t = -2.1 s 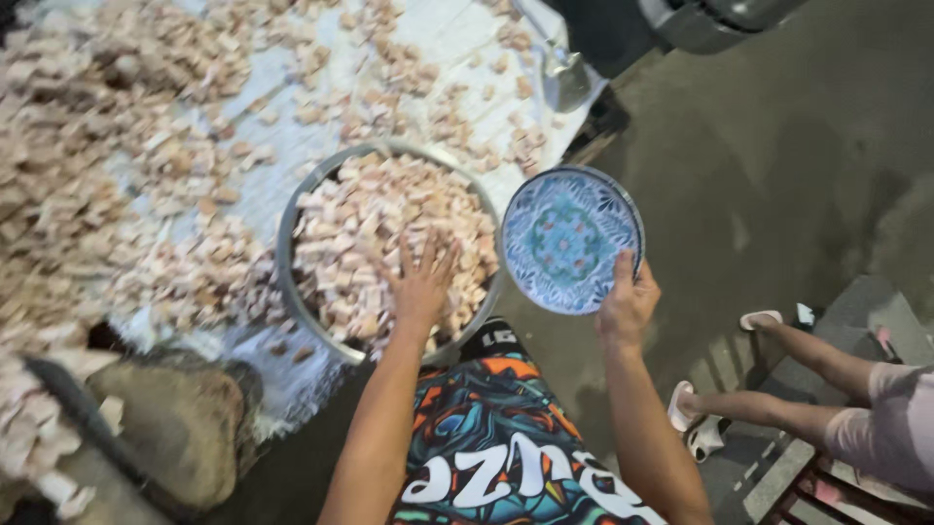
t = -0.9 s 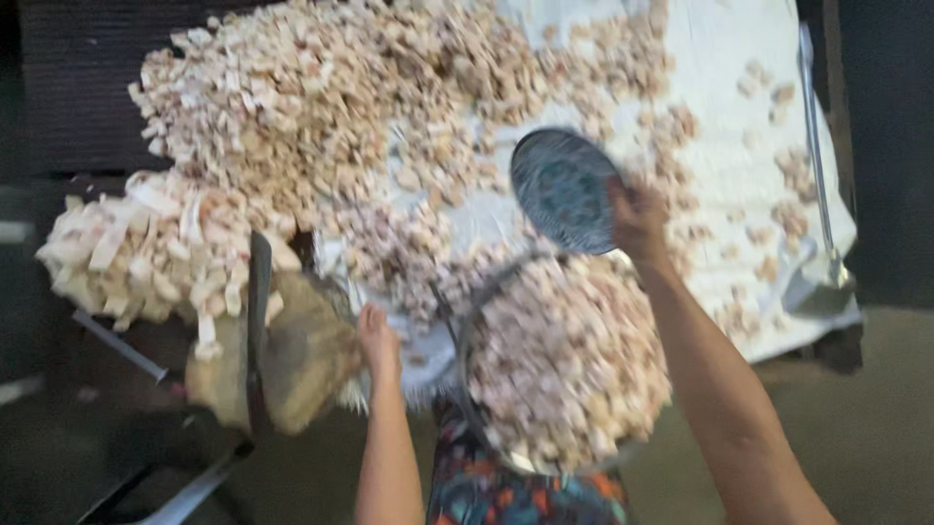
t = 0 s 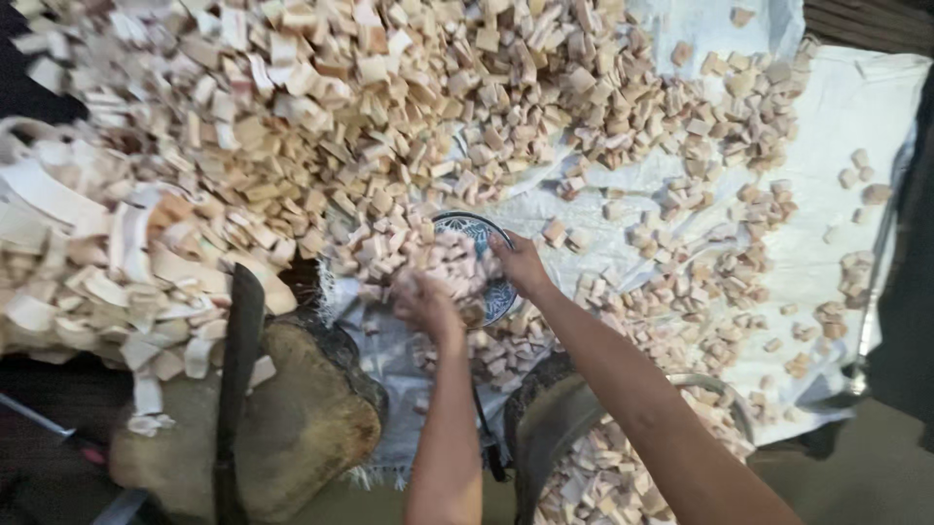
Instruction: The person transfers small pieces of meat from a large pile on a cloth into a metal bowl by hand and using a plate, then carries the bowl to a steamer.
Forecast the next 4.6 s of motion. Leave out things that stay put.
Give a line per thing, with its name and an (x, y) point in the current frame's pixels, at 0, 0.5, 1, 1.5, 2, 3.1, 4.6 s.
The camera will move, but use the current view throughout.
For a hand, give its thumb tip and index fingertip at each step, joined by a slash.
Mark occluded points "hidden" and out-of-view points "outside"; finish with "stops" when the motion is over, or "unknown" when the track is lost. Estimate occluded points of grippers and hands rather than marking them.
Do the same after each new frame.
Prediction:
blue patterned plate: (470, 268) (446, 231) (459, 217) (620, 351) (631, 424) (749, 465) (486, 298)
plateful of meat pieces: (450, 270) (412, 201) (456, 221) (785, 505) outside hidden hidden
left hand: (414, 265)/(393, 269) (359, 160)/(321, 164) (441, 222)/(402, 203) outside/(775, 517) outside/(727, 500) outside (504, 375)/(504, 366)
right hand: (488, 241)/(486, 242) (476, 206)/(470, 203) (518, 215)/(504, 213) (799, 445)/(772, 430) (796, 519)/(781, 501) outside (757, 506)/(740, 502)

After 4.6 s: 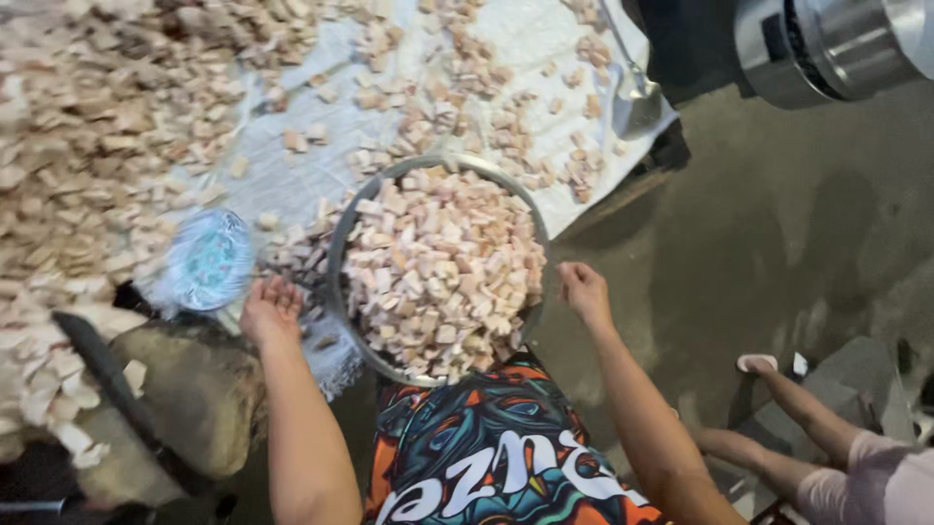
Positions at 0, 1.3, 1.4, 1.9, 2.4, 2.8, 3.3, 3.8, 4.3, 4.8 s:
metal bowl of meat: (438, 270) (431, 267) (434, 275) (431, 245) (507, 261) (628, 285) (803, 268) (906, 187) outside outside
left hand: (257, 285)/(266, 280) (299, 322)/(303, 326) (298, 311)/(305, 318) (305, 249)/(323, 271) (390, 211)/(389, 229) (547, 194)/(531, 217) (772, 154)/(740, 180) (862, 89)/(837, 119) (878, 48)/(851, 80) outside
right hand: (565, 265)/(560, 273) (530, 231)/(540, 237) (533, 233)/(543, 242) (528, 206)/(520, 213) (619, 243)/(602, 255) (726, 323)/(700, 327) (856, 328)/(826, 326) outside outside outside

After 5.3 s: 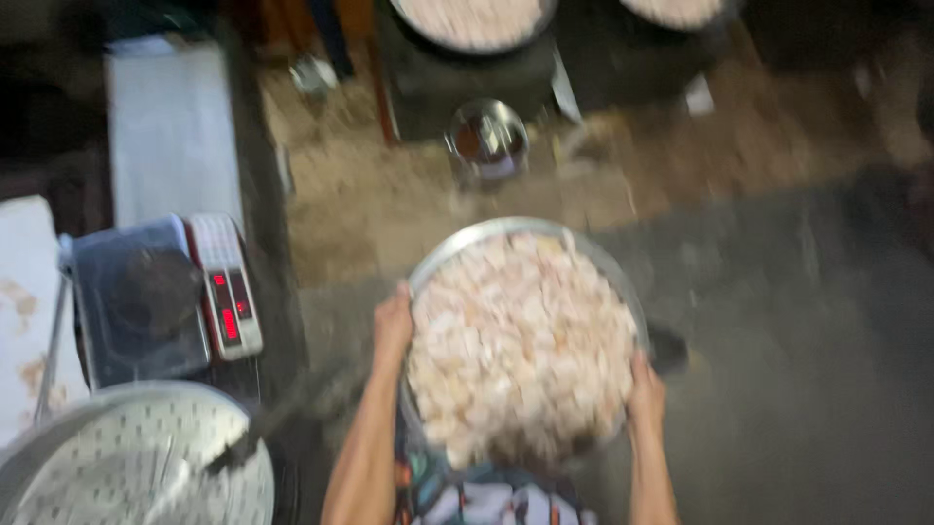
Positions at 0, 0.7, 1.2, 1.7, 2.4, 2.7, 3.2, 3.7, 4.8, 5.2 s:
metal bowl of meat: (522, 346) (514, 233) (407, 199) (289, 291) (286, 319) (272, 324) (179, 260) stops
left hand: (401, 296)/(407, 313) (390, 217)/(405, 234) (298, 280)/(325, 281) (249, 416)/(278, 396) (252, 445)/(265, 421) (236, 450)/(273, 423) (163, 435)/(169, 438) (173, 442)/(175, 446) (195, 349)/(198, 355) outside
right hand: (640, 362)/(627, 360) (604, 175)/(594, 186) (412, 87)/(416, 96) (226, 175)/(245, 184) (179, 232)/(203, 236) (176, 231)/(200, 238) (147, 163)/(145, 166) (284, 142)/(277, 153) (376, 149)/(364, 164) (298, 184)/(286, 203)

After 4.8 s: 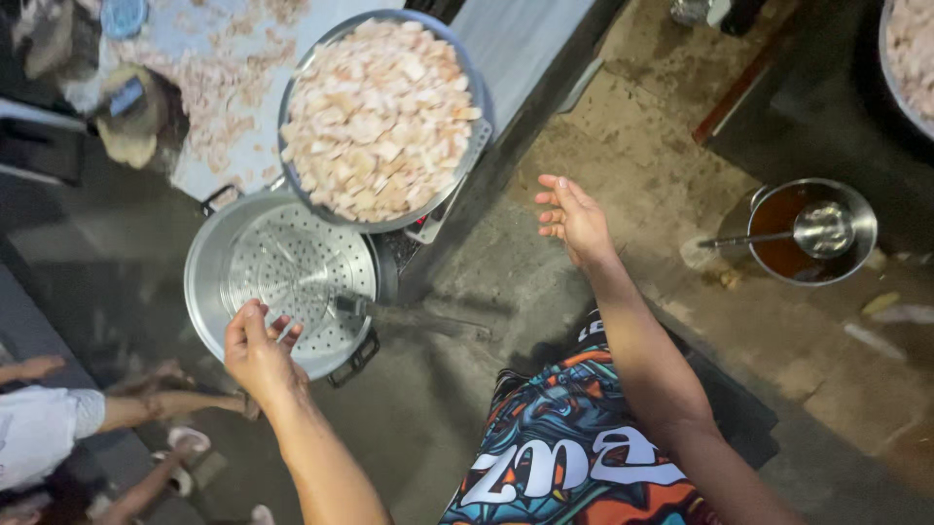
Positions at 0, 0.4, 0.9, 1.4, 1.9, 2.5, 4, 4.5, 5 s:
handful of meat pieces: hidden hidden hidden hidden hidden hidden (222, 115) (181, 38) outside
left hand: (250, 306)/(254, 305) (172, 434)/(169, 431) outside outside (60, 410)/(74, 405) (59, 200)/(76, 198) (202, 58)/(207, 45) (175, 24)/(191, 29) outside
right hand: (561, 182)/(541, 181) (435, 196)/(418, 198) (227, 326)/(226, 326) (143, 411)/(160, 405) (124, 300)/(137, 307) (146, 176)/(165, 179) (220, 116)/(240, 123) (174, 24)/(200, 33) outside

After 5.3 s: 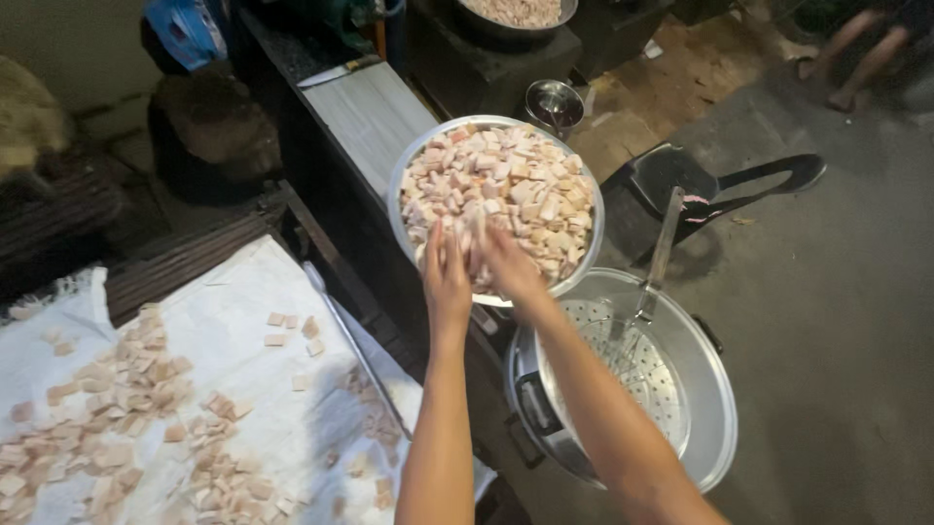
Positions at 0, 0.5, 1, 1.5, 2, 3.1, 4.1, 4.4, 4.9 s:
handful of meat pieces: hidden hidden hidden outside outside outside (501, 217) hidden hidden
left hand: (451, 243)/(440, 224) (450, 232)/(440, 218) (273, 458)/(272, 446) outside outside outside (463, 190)/(472, 190) (446, 194)/(450, 193) (212, 418)/(233, 386)
right hand: (480, 239)/(486, 217) (510, 220)/(521, 195) (389, 420)/(390, 391) outside (337, 489)/(349, 473) outside (535, 196)/(534, 176) (518, 209)/(519, 190) (414, 407)/(409, 382)

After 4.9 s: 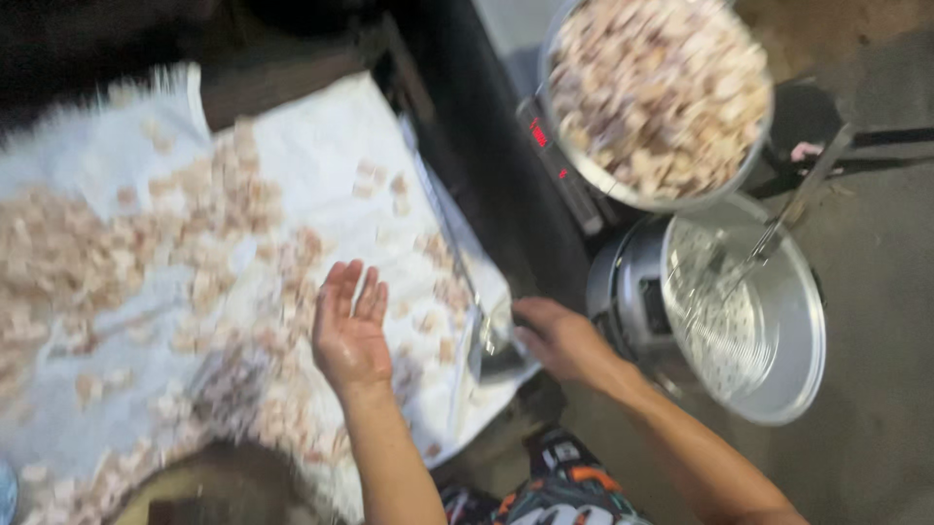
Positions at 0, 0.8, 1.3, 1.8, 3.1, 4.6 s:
few small meat pieces: hidden (387, 478) (408, 446) (409, 464) (687, 161) hidden
left hand: (321, 295)/(339, 268) (252, 468)/(273, 438) (254, 483)/(271, 457) (244, 495)/(262, 468) (541, 222)/(550, 213) (772, 365)/(762, 359)
right hand: (519, 335)/(514, 309) (401, 494)/(395, 462) (418, 444)/(416, 419) (411, 487)/(401, 470) (656, 206)/(670, 156) outside

